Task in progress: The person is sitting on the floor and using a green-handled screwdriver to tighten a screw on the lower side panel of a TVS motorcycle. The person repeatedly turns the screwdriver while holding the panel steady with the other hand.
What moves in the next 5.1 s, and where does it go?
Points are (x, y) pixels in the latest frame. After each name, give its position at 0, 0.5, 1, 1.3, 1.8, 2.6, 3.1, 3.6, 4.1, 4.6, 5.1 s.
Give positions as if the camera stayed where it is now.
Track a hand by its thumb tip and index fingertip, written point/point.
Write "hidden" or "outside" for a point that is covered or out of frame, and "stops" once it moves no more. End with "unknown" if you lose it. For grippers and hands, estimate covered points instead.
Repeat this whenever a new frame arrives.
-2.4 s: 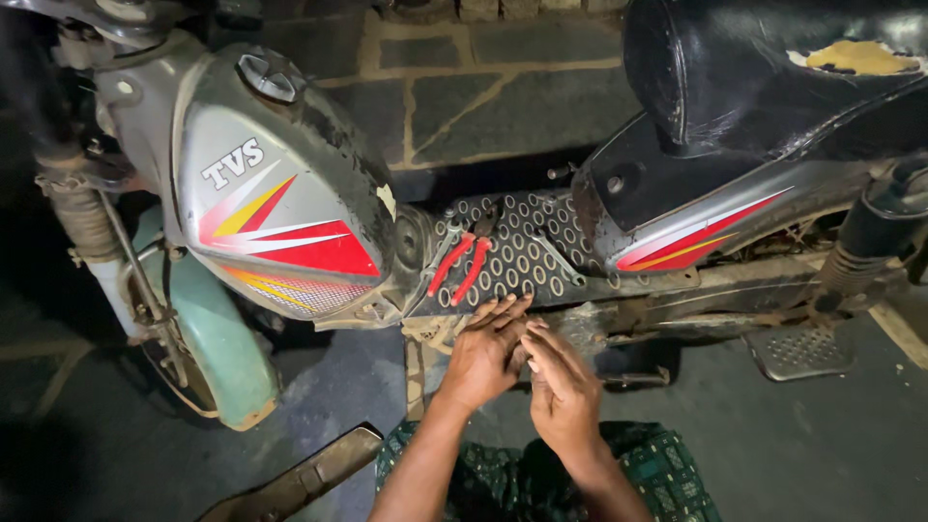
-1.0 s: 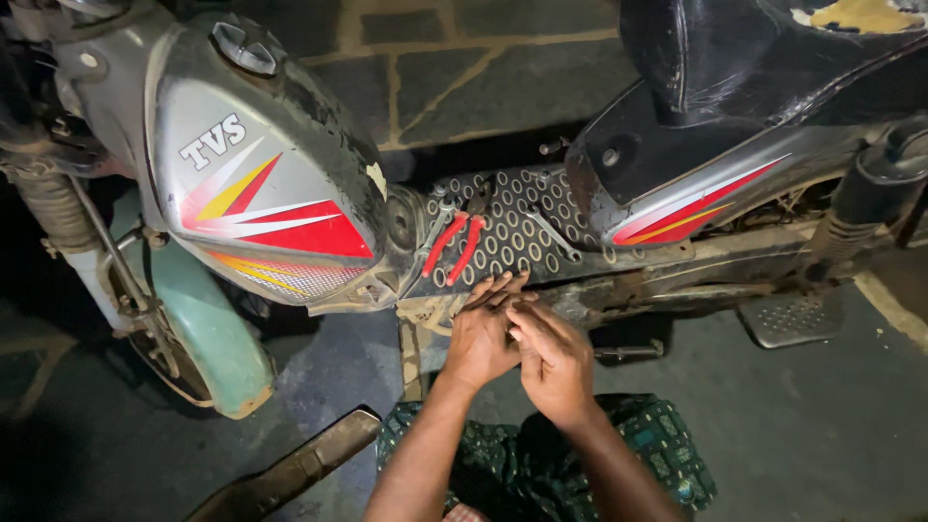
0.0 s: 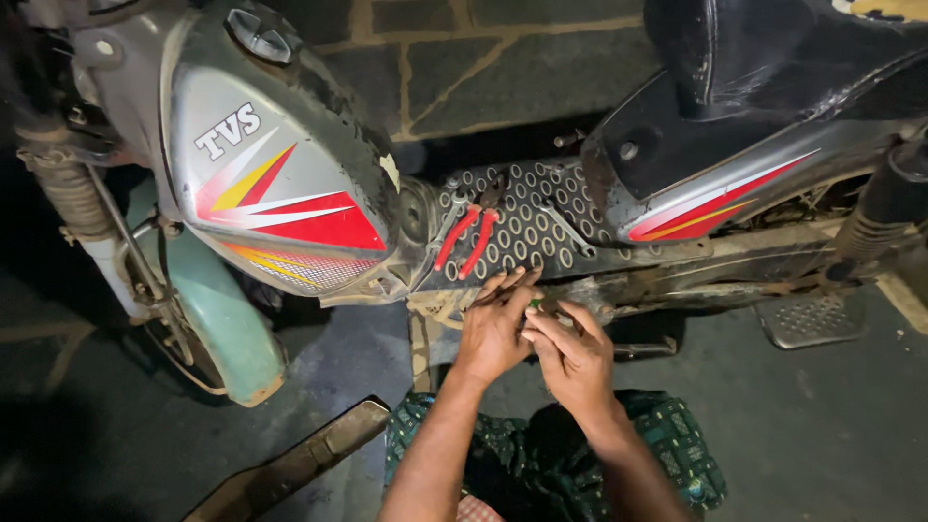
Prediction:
green-handled screwdriver: (535, 306) (540, 342) (549, 323) (559, 319) (551, 330) (554, 314) (542, 317) (542, 314) (529, 313) (533, 316) (538, 323)
left hand: (534, 319)/(537, 289) (536, 343)/(540, 306) (556, 346)/(567, 313) (569, 343)/(580, 310) (559, 342)/(566, 310) (546, 324)/(550, 287) (538, 325)/(538, 286) (537, 323)/(536, 286) (534, 321)/(533, 282) (532, 323)/(525, 296) (530, 327)/(531, 295)
right hand: (536, 329)/(534, 307) (521, 365)/(521, 349) (547, 367)/(534, 352) (567, 361)/(554, 345) (559, 361)/(551, 338) (556, 326)/(563, 293) (546, 328)/(550, 303) (544, 327)/(551, 308) (544, 331)/(540, 311) (537, 331)/(544, 312) (536, 337)/(548, 315)

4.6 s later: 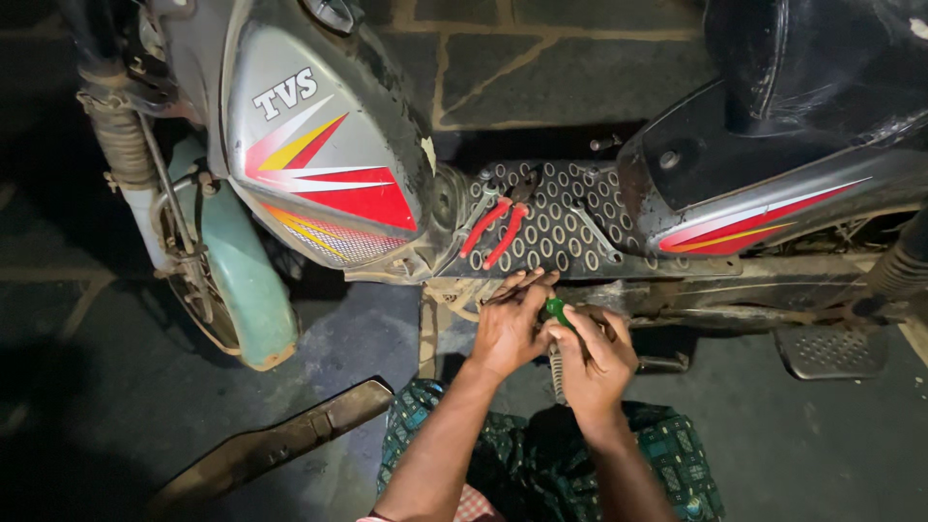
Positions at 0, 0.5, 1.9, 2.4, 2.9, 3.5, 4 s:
green-handled screwdriver: (557, 310) (561, 318) (565, 312) (567, 317) (565, 320) (561, 318) (563, 328)
right hand: (559, 326)/(569, 307) (557, 332)/(572, 310) (578, 335)/(584, 310) (565, 335)/(591, 320) (558, 334)/(586, 324) (563, 339)/(574, 322) (549, 340)/(573, 327)

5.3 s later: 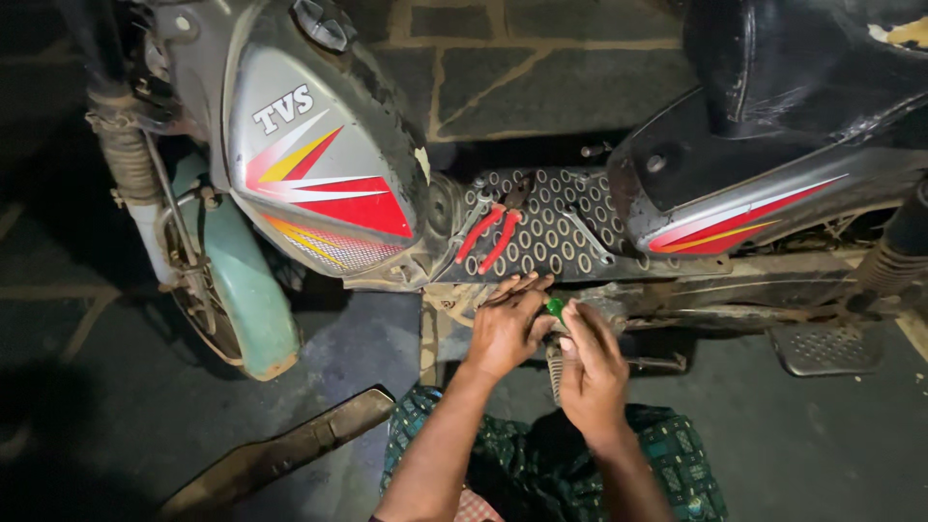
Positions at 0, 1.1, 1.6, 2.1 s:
green-handled screwdriver: (555, 307) (569, 323) (564, 317) (558, 312)
left hand: (550, 320)/(547, 296) (555, 326)/(556, 297) (555, 336)/(562, 289) (556, 329)/(564, 284)

